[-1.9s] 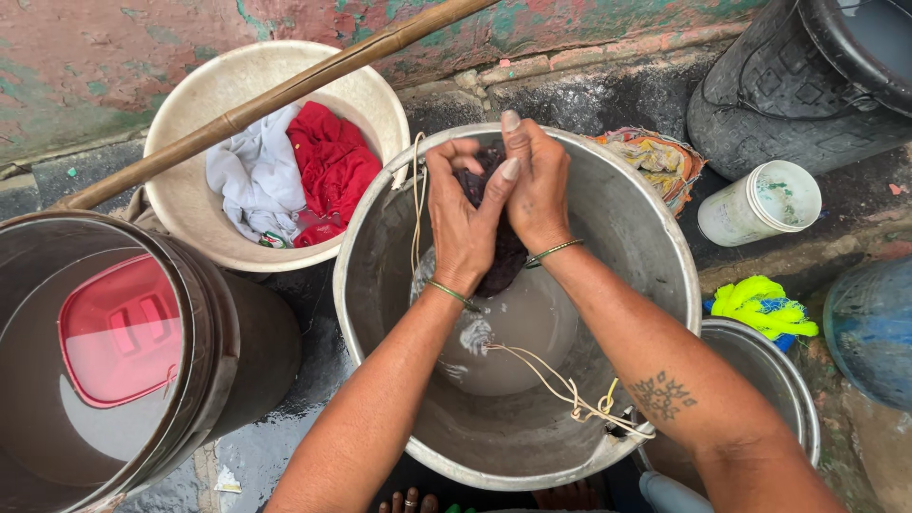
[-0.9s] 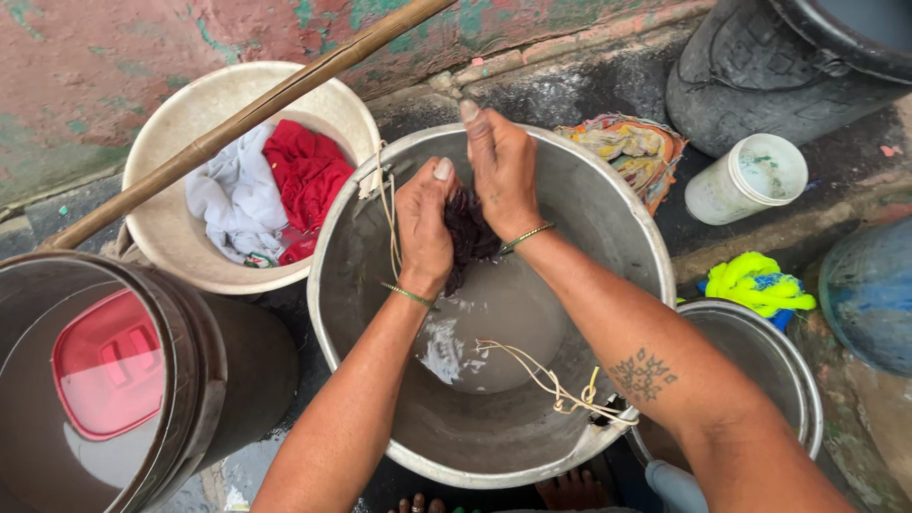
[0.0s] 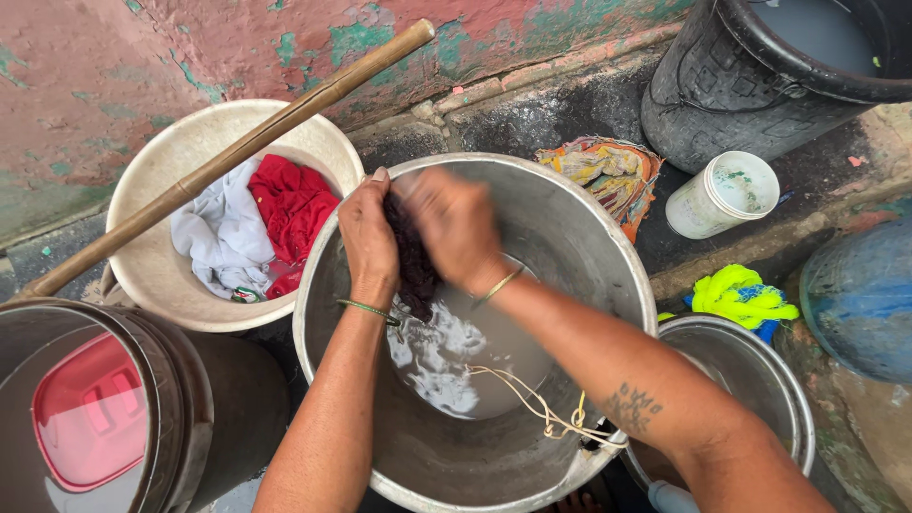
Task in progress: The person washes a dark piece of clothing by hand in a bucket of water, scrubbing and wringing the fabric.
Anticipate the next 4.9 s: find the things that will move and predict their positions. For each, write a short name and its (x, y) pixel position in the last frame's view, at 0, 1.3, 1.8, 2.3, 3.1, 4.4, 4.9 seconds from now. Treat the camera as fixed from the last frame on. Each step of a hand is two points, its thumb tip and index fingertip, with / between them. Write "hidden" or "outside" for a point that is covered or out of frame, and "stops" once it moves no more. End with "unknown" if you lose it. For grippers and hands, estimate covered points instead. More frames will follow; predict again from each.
dark purple garment: (412, 254) (453, 255) (427, 252) (434, 259) (447, 260) (437, 262) (429, 248)
left hand: (382, 176)/(395, 206) (419, 194)/(423, 221) (372, 181)/(381, 205) (383, 188)/(396, 211) (388, 186)/(400, 206) (366, 177)/(401, 196) (342, 168)/(385, 183)
right hand: (406, 189)/(420, 202) (449, 128)/(457, 169) (419, 163)/(425, 183) (409, 165)/(418, 181) (425, 161)/(436, 192) (398, 209)/(424, 180) (406, 205)/(416, 202)

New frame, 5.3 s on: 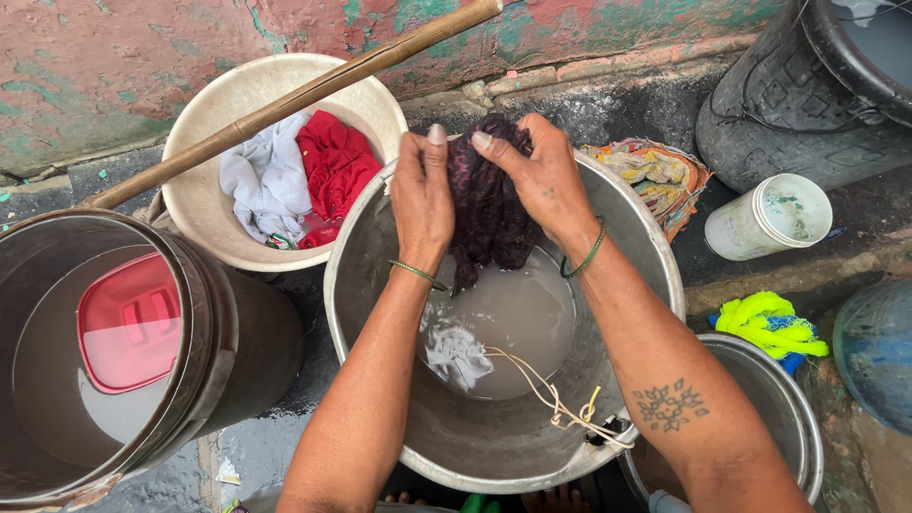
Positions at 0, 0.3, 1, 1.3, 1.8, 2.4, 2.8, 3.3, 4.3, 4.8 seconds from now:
dark purple garment: (489, 200) (456, 200) (506, 196) (501, 217) (456, 200) (543, 197) (484, 203) (461, 201) (492, 211) (462, 202)
left hand: (437, 131)/(435, 163) (389, 124)/(391, 145) (505, 160)/(497, 179) (511, 151)/(494, 146) (400, 129)/(410, 157) (548, 188)/(526, 179) (457, 142)/(466, 154) (426, 138)/(440, 154) (460, 143)/(475, 161) (407, 129)/(429, 135)
right hand: (478, 138)/(510, 150) (459, 132)/(487, 157) (506, 119)/(513, 161) (534, 99)/(537, 123) (513, 118)/(494, 163) (628, 64)/(586, 108) (495, 121)/(500, 113) (449, 147)/(470, 164) (491, 104)/(514, 146) (461, 136)/(482, 152)

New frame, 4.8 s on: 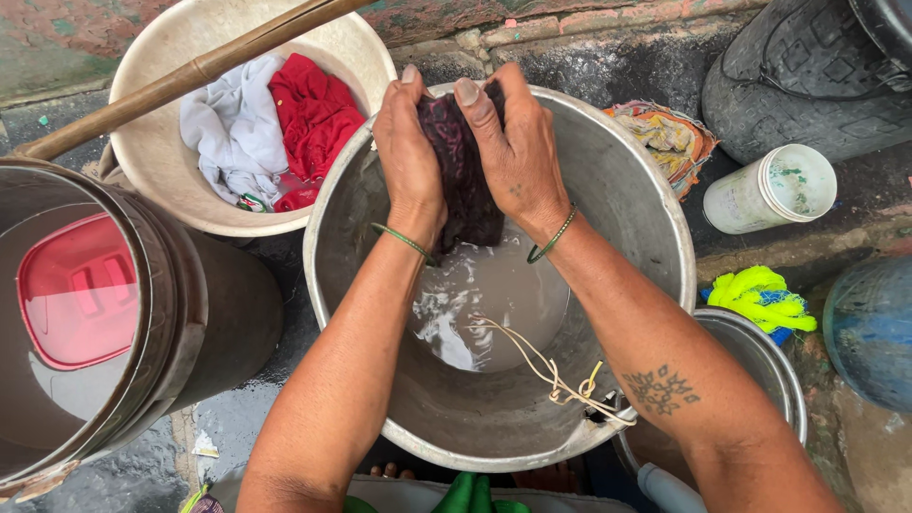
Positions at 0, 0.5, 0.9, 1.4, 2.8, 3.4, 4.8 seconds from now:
dark purple garment: (463, 171) (471, 151) (491, 155) (533, 116) (521, 127) (459, 147) (545, 129)
left hand: (403, 84)/(427, 93) (396, 70)/(448, 77) (455, 89)/(470, 62) (553, 196)/(508, 64) (439, 83)/(523, 115) (416, 96)/(442, 123) (494, 156)/(478, 168)
right hand: (468, 93)/(487, 114) (441, 143)/(492, 63) (470, 122)/(514, 68) (524, 69)/(570, 30) (586, 31)/(621, 23) (425, 162)/(464, 128) (539, 51)/(571, 58)

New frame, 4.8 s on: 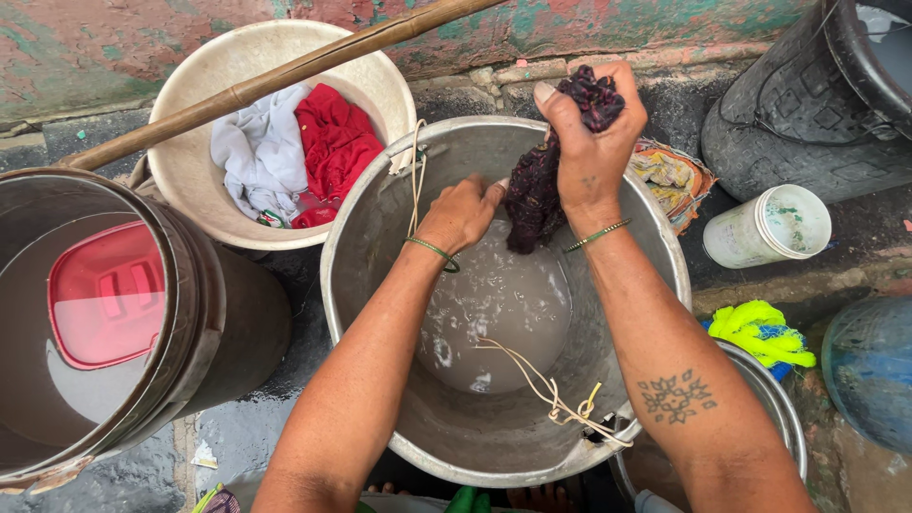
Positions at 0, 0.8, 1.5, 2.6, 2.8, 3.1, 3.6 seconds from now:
dark purple garment: (550, 160) (506, 235) (494, 189) (498, 220) (509, 217) (541, 171) (453, 174)
left hand: (502, 182)/(487, 193) (503, 211)/(525, 189) (509, 142)/(507, 129) (481, 128)/(494, 152) (510, 163)/(527, 148) (552, 210)/(522, 151) (418, 142)/(415, 92)
right hand: (547, 91)/(575, 98) (496, 232)/(465, 234) (460, 339)/(443, 298) (541, 93)/(543, 139) (576, 89)/(566, 130) (654, 73)/(622, 108) (504, 137)/(503, 99)

